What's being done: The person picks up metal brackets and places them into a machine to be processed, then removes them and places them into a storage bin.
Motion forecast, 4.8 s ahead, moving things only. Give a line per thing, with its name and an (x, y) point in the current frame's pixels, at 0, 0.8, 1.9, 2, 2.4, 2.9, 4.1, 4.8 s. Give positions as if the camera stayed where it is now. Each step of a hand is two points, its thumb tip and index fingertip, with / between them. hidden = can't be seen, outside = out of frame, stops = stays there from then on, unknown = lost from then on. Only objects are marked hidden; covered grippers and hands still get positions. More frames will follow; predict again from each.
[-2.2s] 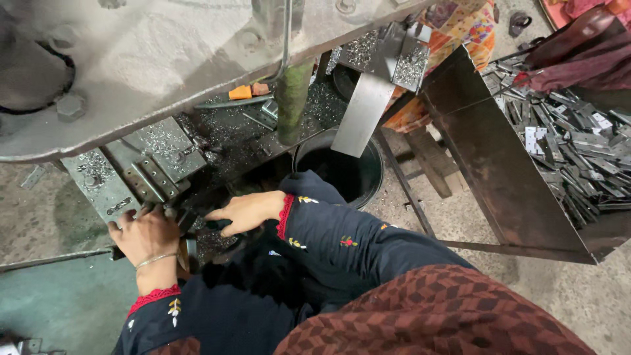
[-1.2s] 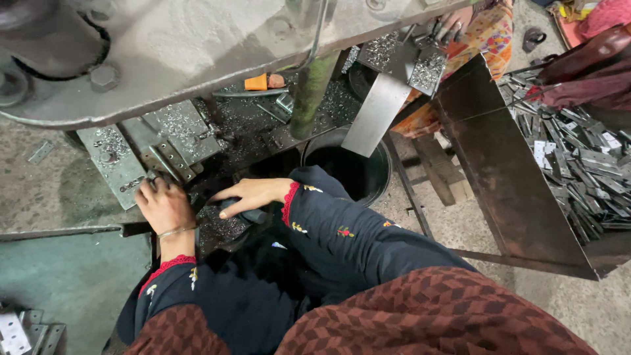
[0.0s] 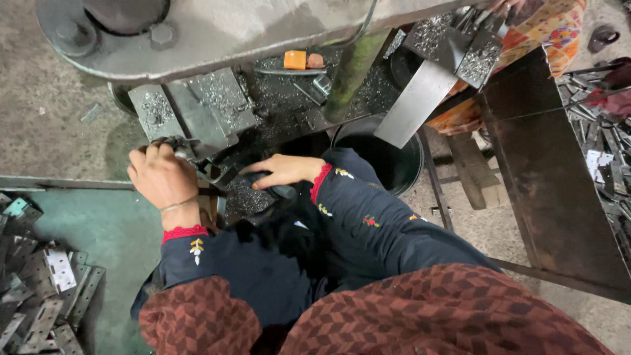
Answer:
steel hinge bracket with holes: (181, 149) (184, 136) (185, 144) (184, 145) (178, 139) (175, 129) (179, 132) (179, 134)
machine lever with dark grip: (270, 186) (270, 186) (268, 190) (268, 191) (263, 179) (270, 171) (258, 176) (258, 176)
left hand: (168, 159)/(169, 152) (178, 146)/(176, 142) (177, 150)/(175, 142) (175, 149)/(175, 141) (176, 145)/(170, 133) (164, 138)/(159, 137) (178, 136)/(170, 136) (175, 140)/(172, 130)
right hand: (257, 189)/(241, 174) (256, 186)/(242, 170) (253, 192)/(239, 175) (254, 192)/(241, 176) (255, 186)/(242, 168) (288, 172)/(274, 146) outside outside

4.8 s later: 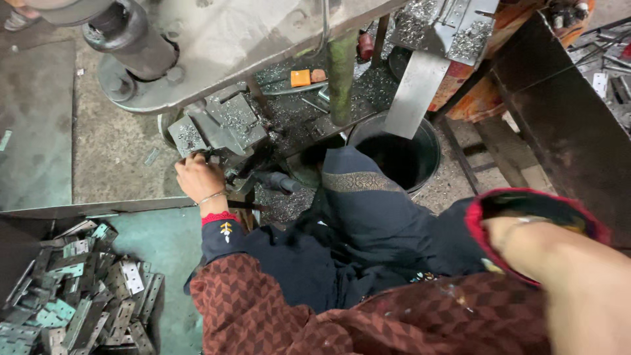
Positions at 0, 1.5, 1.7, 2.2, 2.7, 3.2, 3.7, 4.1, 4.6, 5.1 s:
steel hinge bracket with holes: (209, 158) (207, 166) (205, 163) (203, 162) (207, 160) (210, 158) (218, 159) (224, 157) (236, 157) (206, 161)
left hand: (206, 163)/(203, 155) (203, 171)/(200, 162) (203, 171)/(200, 160) (201, 168)/(198, 157) (200, 167)/(198, 156) (200, 172)/(194, 161) (205, 167)/(196, 163) (211, 167)/(201, 163) (214, 173)/(210, 161) (197, 174)/(189, 164)
right hand: (298, 323)/(266, 315) (321, 321)/outside (301, 319)/outside (251, 197)/(224, 221) (262, 152)/(233, 167) (256, 147)/(239, 151) (260, 153)/(250, 152) (264, 153)/(254, 141) (251, 161)/(247, 153) (237, 164)/(217, 153)

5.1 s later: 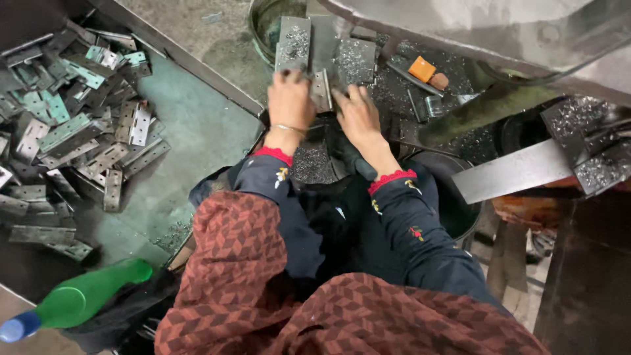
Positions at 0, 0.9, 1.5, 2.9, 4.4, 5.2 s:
steel hinge bracket with holes: (320, 91) (318, 74) (324, 44) (327, 47) (325, 31) (340, 44)
machine lever with dark grip: (352, 158) (331, 163) (352, 151) (344, 151) (344, 165) (345, 166)
left hand: (303, 96)/(305, 80) (314, 96)/(310, 92) (326, 81)/(319, 76) (321, 80)/(319, 74) (325, 72)/(320, 66) (230, 103)/(220, 99)
right hand: (342, 115)/(335, 91) (331, 183)/(343, 151) (348, 173)/(358, 144) (354, 162)/(356, 137) (346, 184)/(355, 153) (354, 172)/(342, 156)

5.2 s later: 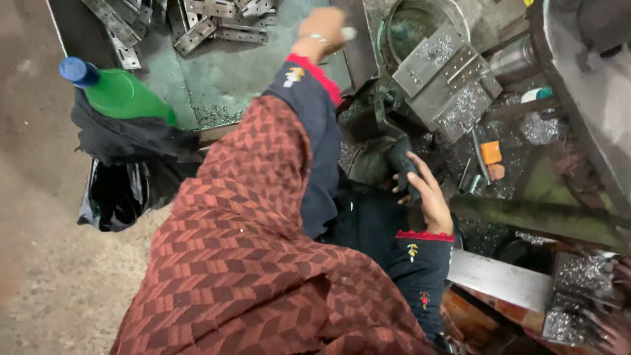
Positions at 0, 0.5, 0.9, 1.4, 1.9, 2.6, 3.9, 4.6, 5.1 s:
steel hinge bracket with holes: (242, 35) (250, 31) (290, 76) (306, 68) (358, 43) (511, 85) (482, 76) (484, 76) (480, 71)
machine lever with dark grip: (404, 166) (408, 169) (411, 165) (431, 174) (431, 171) (426, 175) (419, 161) (424, 163) (415, 162)
left hand: (348, 35)/(341, 25) (251, 42)/(249, 26) (279, 88)/(281, 81) (297, 62)/(291, 42) (325, 33)/(334, 22) (460, 97)/(473, 92) (447, 98)/(443, 93) (451, 92)/(451, 87) (454, 86)/(453, 80)
right hand: (411, 176)/(407, 155) (409, 175)/(410, 154) (415, 169)/(414, 149) (429, 167)/(432, 149) (432, 165)/(436, 146) (424, 169)/(429, 150) (408, 174)/(440, 151) (414, 182)/(441, 154) (409, 180)/(436, 155)

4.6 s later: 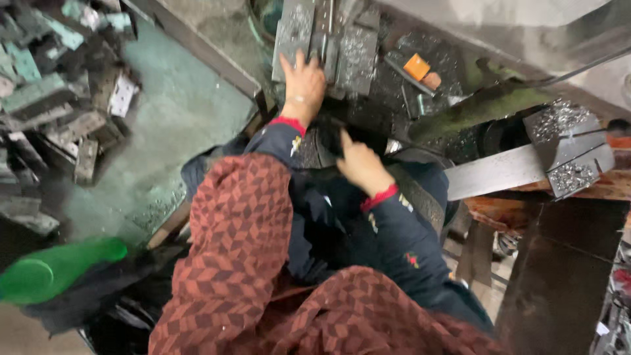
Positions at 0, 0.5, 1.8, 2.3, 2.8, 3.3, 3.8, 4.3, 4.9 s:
steel hinge bracket with holes: (324, 54) (322, 51) (310, 39) (313, 41) (310, 40) (308, 44) (310, 49) (312, 53) (309, 81)
machine lever with dark grip: (336, 146) (329, 150) (322, 154) (325, 161) (326, 147) (323, 158) (321, 174) (325, 162) (335, 145)
left hand: (317, 79)/(316, 74) (317, 72)/(314, 67) (308, 61)/(307, 55) (313, 64)/(307, 56) (312, 67)/(306, 59) (306, 65)/(303, 57) (307, 53)/(307, 51) (305, 75)/(303, 72) (305, 102)/(300, 95)
right hand: (340, 166)/(345, 130) (334, 167)/(341, 134) (329, 170)/(333, 135) (328, 178)/(332, 145) (333, 162)/(331, 129) (329, 178)/(332, 139) (316, 189)/(325, 158) (315, 171)/(321, 131) (329, 147)/(322, 125)

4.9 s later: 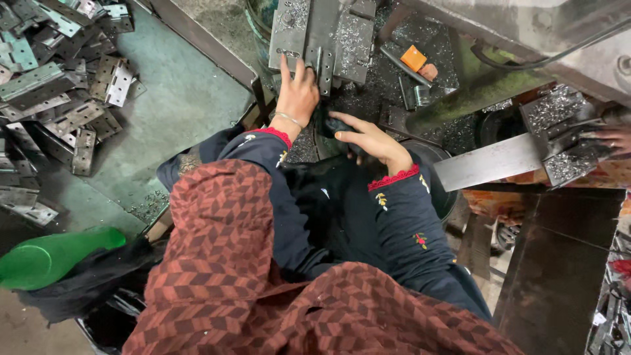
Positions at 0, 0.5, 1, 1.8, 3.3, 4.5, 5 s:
steel hinge bracket with holes: (318, 69) (333, 53) (322, 69) (317, 48) (315, 36) (313, 30) (314, 38)
machine lever with dark grip: (343, 136) (352, 142) (352, 142) (323, 156) (327, 143) (321, 149) (322, 158)
left hand: (313, 90)/(308, 83) (312, 59)/(305, 57) (297, 68)/(297, 51) (314, 75)/(309, 67) (307, 60)/(303, 53) (309, 54)/(306, 50) (310, 58)/(308, 52)
right hand: (338, 138)/(330, 115) (360, 92)/(362, 79) (345, 85)/(340, 66) (320, 180)/(332, 137) (333, 160)/(333, 122) (328, 167)/(330, 129) (324, 174)/(329, 139)

